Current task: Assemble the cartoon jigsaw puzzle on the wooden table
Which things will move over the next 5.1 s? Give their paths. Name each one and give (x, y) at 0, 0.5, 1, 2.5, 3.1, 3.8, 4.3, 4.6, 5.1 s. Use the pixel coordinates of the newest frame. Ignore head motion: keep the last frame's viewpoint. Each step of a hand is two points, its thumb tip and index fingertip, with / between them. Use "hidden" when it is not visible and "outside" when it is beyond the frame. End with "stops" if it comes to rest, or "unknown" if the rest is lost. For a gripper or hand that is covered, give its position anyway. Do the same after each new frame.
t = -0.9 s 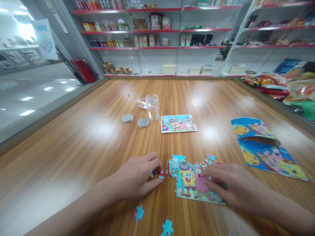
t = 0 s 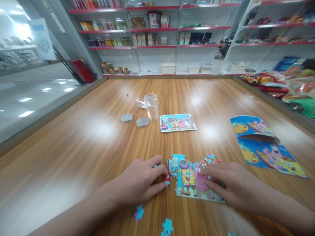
red and white puzzle piece: (167, 181) (167, 181) (168, 180) (168, 174) stops
left hand: (165, 183)/(166, 178) (165, 181)/(168, 179) (165, 180)/(170, 180) (142, 156)/(160, 149) (156, 163)/(157, 160) (158, 165)/(158, 158) (159, 162)/(158, 163) (159, 164)/(161, 162) (164, 171)/(163, 164)
right hand: (207, 181)/(204, 182) (208, 181)/(204, 182) (208, 182)/(203, 182) (227, 176)/(201, 171) (219, 177)/(200, 174) (215, 177)/(200, 177) (213, 178)/(201, 179) stops

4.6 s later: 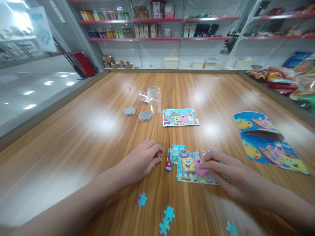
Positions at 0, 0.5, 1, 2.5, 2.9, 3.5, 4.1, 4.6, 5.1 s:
left hand: (160, 158)/(162, 157) (164, 165)/(164, 158) (158, 155)/(162, 157) (153, 156)/(160, 160) (157, 161)/(164, 160) (161, 171)/(174, 169) (165, 171)/(175, 171) (173, 191)/(187, 186) (171, 180)/(178, 175)
right hand: (212, 173)/(200, 173) (211, 174)/(199, 174) (211, 174)/(199, 173) (234, 149)/(220, 152) (237, 179)/(243, 184) (238, 195)/(235, 193) (196, 174)/(197, 177) (198, 176)/(191, 173) (200, 176)/(193, 176)

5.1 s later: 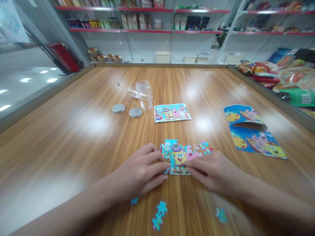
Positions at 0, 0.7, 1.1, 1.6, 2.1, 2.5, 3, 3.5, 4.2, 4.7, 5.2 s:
left hand: (164, 176)/(171, 170) (163, 169)/(165, 165) (163, 170)/(162, 167) (163, 171)/(162, 168) (164, 171)/(167, 158) (163, 171)/(164, 166) (162, 170)/(165, 171) (161, 166)/(166, 166) (160, 165)/(165, 165) (157, 164)/(166, 167) (160, 164)/(167, 163)

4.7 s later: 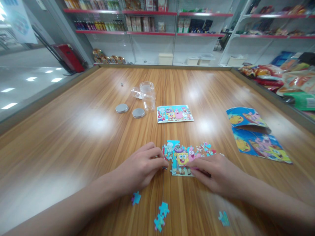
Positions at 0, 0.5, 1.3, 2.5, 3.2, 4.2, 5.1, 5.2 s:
red and turquoise puzzle piece: (165, 168) (164, 166) (164, 164) (155, 163) (156, 164) (156, 164) hidden hidden
left hand: (159, 164)/(169, 168) (163, 164)/(170, 163) (163, 162)/(164, 160) (155, 154)/(152, 161) (147, 151)/(156, 151) (154, 159)/(159, 157) (156, 164)/(164, 161) (155, 165)/(165, 163)
right hand: (195, 171)/(186, 168) (196, 171)/(186, 169) (196, 170)/(188, 170) (199, 169)/(194, 171) (208, 158)/(202, 155) (214, 160)/(214, 157) (220, 174)/(221, 168) (221, 173)/(221, 166)

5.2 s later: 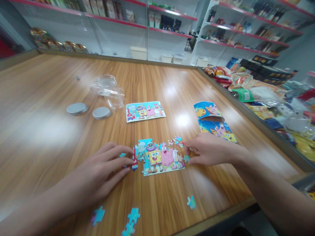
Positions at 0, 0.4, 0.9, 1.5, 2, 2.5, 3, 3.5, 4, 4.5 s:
light blue puzzle piece: (187, 159) (187, 159) (179, 172) (179, 172) (180, 170) (183, 162) (186, 154) stops
left hand: (125, 170)/(136, 165) (125, 170)/(137, 165) (126, 171)/(137, 165) (125, 171)/(138, 165) (127, 170)/(138, 165) (130, 170)/(137, 166) (126, 172)/(137, 166) (125, 172)/(138, 167) (107, 148)/(111, 149) (112, 153)/(111, 157)
right hand: (190, 162)/(190, 156) (191, 160)/(191, 156) (188, 180)/(185, 168) (186, 155)/(188, 158) (183, 175)/(184, 167) (179, 158)/(184, 159) (187, 144)/(183, 144) (194, 134)/(187, 133) (191, 139)/(188, 140) (189, 140)/(188, 141)

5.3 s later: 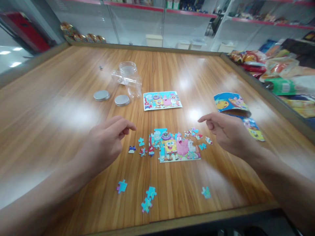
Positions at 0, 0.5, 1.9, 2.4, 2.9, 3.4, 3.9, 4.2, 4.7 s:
turquoise and green puzzle piece: (206, 192) (206, 192) (206, 192) (206, 192) (197, 183) (191, 176) (188, 173) (183, 176) hidden
left hand: (124, 131)/(133, 131) (120, 141)/(139, 138) (122, 140)/(140, 139) (122, 140)/(141, 140) (127, 140)/(143, 142) (128, 142)/(146, 143) (134, 147)/(151, 148) (157, 167)/(170, 171) (173, 173)/(173, 176)
right hand: (212, 125)/(201, 123) (211, 138)/(195, 138) (218, 125)/(205, 126) (207, 152)/(198, 155) (201, 186)/(204, 179) (197, 181)/(204, 177) (197, 171)/(198, 170) (191, 175)/(191, 172) (187, 174)/(182, 174)

